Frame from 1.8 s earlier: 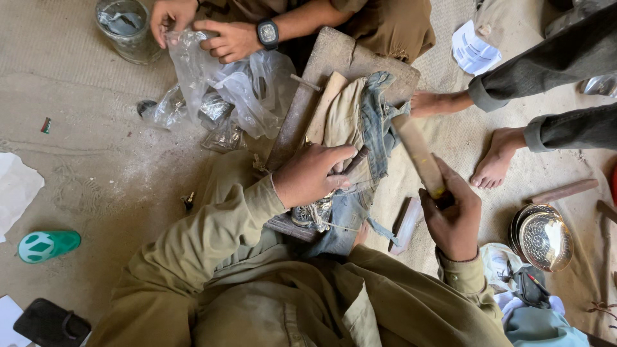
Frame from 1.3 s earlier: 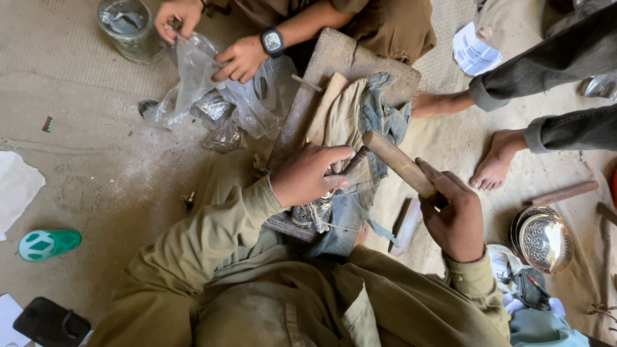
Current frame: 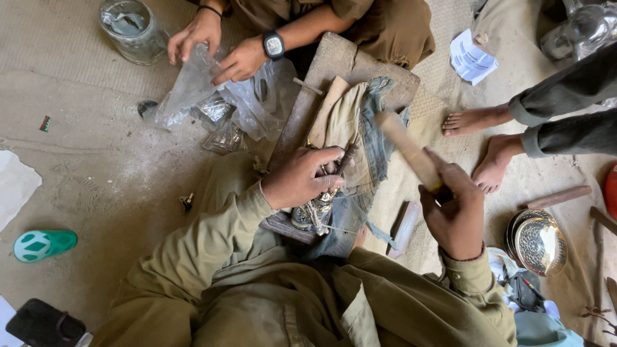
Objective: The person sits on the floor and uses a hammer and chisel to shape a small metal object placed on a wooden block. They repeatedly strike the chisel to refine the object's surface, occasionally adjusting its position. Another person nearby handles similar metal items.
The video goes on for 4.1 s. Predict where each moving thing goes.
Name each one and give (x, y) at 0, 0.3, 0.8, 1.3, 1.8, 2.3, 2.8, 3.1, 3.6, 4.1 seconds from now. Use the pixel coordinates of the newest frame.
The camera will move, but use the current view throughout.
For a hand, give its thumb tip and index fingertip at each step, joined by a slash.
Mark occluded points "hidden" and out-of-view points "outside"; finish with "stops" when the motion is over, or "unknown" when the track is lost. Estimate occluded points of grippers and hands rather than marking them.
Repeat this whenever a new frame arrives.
flat wooden mallet with yellow end: (412, 154) (397, 161) (392, 168) (406, 173) (415, 171) (413, 175) (416, 175) stops
small dark metal chisel: (345, 161) (344, 159) (341, 165) (332, 159) (333, 211) (192, 205) (57, 107) (76, 111) hidden hidden
engraved shiny metal ornament: (314, 209) (314, 208) (315, 209) (316, 207) (321, 185) (244, 208) (102, 122) (143, 104) stops
engraved shiny metal ornament: hidden hidden hidden hidden (133, 270) (133, 270) (133, 270) (133, 270) (127, 144) (176, 191)
left hand: (343, 182)/(344, 155) (343, 183)/(345, 162) (340, 187)/(344, 161) (339, 181)/(340, 165) (336, 209)/(327, 199) (249, 219)/(208, 201) (107, 106)/(32, 94) (100, 93)/(74, 91) (151, 121)/(158, 93) (200, 195)/(168, 180)
right hand: (423, 187)/(429, 151) (424, 193)/(418, 156) (429, 201)/(413, 162) (441, 209)/(434, 166) (414, 206)/(426, 171) (409, 209)/(422, 175) (410, 211)/(422, 176) (411, 213)/(423, 177) (407, 216)/(416, 179) (409, 216)/(419, 181)

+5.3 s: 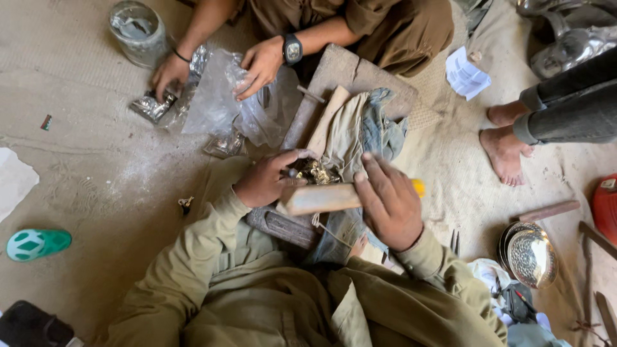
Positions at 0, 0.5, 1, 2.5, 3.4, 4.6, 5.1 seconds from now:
flat wooden mallet with yellow end: (347, 197) (360, 163) (351, 171) (355, 134) (374, 174) (394, 173) (392, 173)
small dark metal chisel: (292, 173) (313, 166) (311, 163) (314, 195) (320, 151) (354, 146) (355, 150)
engraved shiny metal ornament: (314, 173) (323, 192) (329, 188) (334, 178) (336, 181) (351, 186) (346, 189)
left hand: (306, 180)/(311, 152) (315, 167)/(326, 151) (306, 163)/(324, 151) (317, 195)/(311, 186) (315, 184)/(319, 142) (347, 159)/(360, 136) (343, 158)/(359, 144)
right hand: (372, 194)/(364, 175) (347, 198)/(350, 177) (332, 212)/(343, 174) (339, 158)/(342, 132) (356, 186)/(357, 169) (385, 202)/(404, 173) (382, 202)/(400, 176)

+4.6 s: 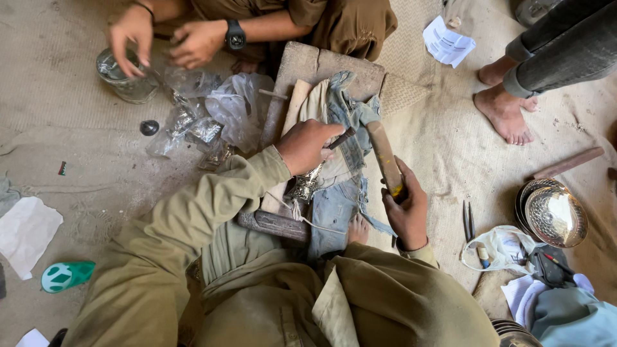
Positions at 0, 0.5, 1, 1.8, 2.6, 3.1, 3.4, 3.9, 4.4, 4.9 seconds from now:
flat wooden mallet with yellow end: (386, 160) (386, 160) (387, 161) (394, 160) (378, 166) (377, 167) (380, 166) (383, 167) (377, 168) (378, 172)
small dark metal chisel: (338, 141) (342, 144) (340, 145) (342, 146) (344, 151) (342, 153) (341, 151) (338, 153) (339, 156) (338, 162)
left hand: (334, 155)/(342, 131) (331, 155)/(344, 138) (330, 158)/(342, 140) (331, 160)/(343, 143) (330, 163)/(344, 145) (330, 165)/(343, 148) (329, 166)/(342, 148) (327, 169)/(341, 150) (328, 170)/(341, 152) (327, 174)/(341, 155)
right hand: (382, 191)/(395, 158) (381, 191)/(394, 162) (383, 190)/(395, 166) (387, 191)/(400, 165) (380, 196)/(389, 168) (383, 199)/(389, 172) stops

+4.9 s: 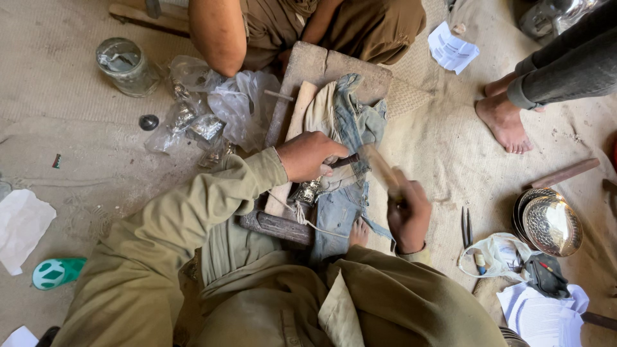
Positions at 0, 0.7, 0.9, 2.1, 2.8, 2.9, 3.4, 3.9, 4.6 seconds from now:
flat wooden mallet with yellow end: (383, 173) (398, 176) (406, 181) (410, 196) (410, 196) (410, 196) (410, 196) (410, 196) (426, 162)
small dark metal chisel: (342, 162) (340, 166) (339, 168) (302, 145) (296, 139) (295, 137) (296, 135) (284, 137) (310, 140)
engraved shiny metal ornament: (307, 190) (308, 190) (310, 190) (307, 169) (313, 163) (314, 162) (310, 163) (314, 164) (312, 171)
left hand: (330, 174)/(345, 155) (328, 180)/(344, 161) (327, 181)/(344, 163) (318, 174)/(305, 147) (308, 156)/(305, 135) (311, 159)/(301, 132) (312, 164)/(291, 124) (302, 153)/(282, 125) (315, 154)/(308, 135)
right hand: (391, 193)/(396, 174) (397, 186)/(399, 177) (396, 193)/(407, 178) (331, 191)/(326, 160) (333, 168)/(330, 158) (333, 167)/(331, 157) (322, 156)/(325, 148) (358, 161)/(364, 149) (409, 185)/(419, 171)

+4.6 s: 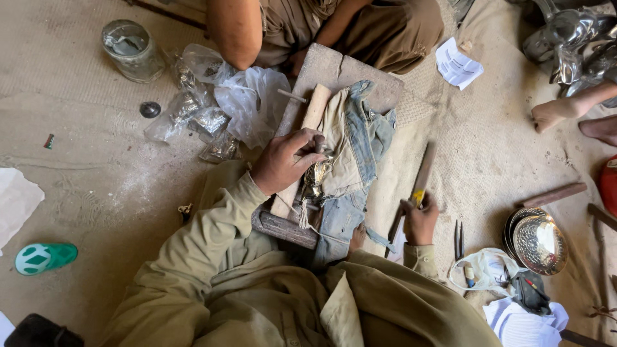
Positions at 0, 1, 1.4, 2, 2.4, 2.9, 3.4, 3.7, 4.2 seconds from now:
flat wooden mallet with yellow end: (422, 176) (369, 152) (368, 146) (386, 137) (381, 140) (372, 146) (383, 141) (366, 151) (375, 143)
right hand: (403, 197)/(414, 184) (413, 186)/(408, 149) (414, 176)/(404, 142) (414, 178)/(405, 142) (418, 178)/(404, 144) (412, 176)/(405, 140) (413, 176)/(399, 144) (412, 172)/(403, 141) (413, 176)/(397, 145)

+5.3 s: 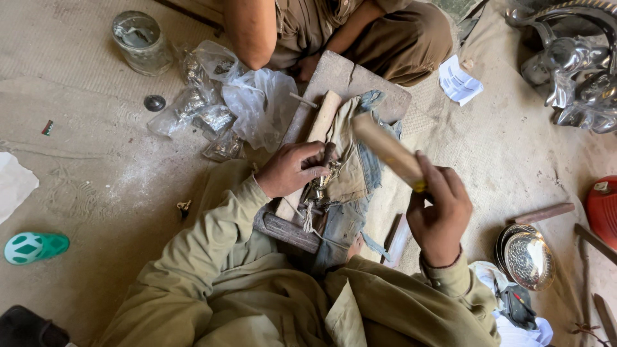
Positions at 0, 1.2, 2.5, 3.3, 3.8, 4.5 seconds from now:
flat wooden mallet with yellow end: (389, 153) (391, 196) (389, 189) (399, 190) (381, 195) (387, 195)
small dark metal chisel: (328, 154) (340, 187) (335, 182) stops
left hand: (330, 174)/(332, 154) (336, 197)/(344, 180) (330, 195)/(336, 175) stops
right hand: (418, 185)/(417, 152) (382, 208)/(393, 203) (400, 205)/(403, 196) (398, 205)/(403, 202) (388, 208)/(393, 203) (394, 204)/(399, 202)

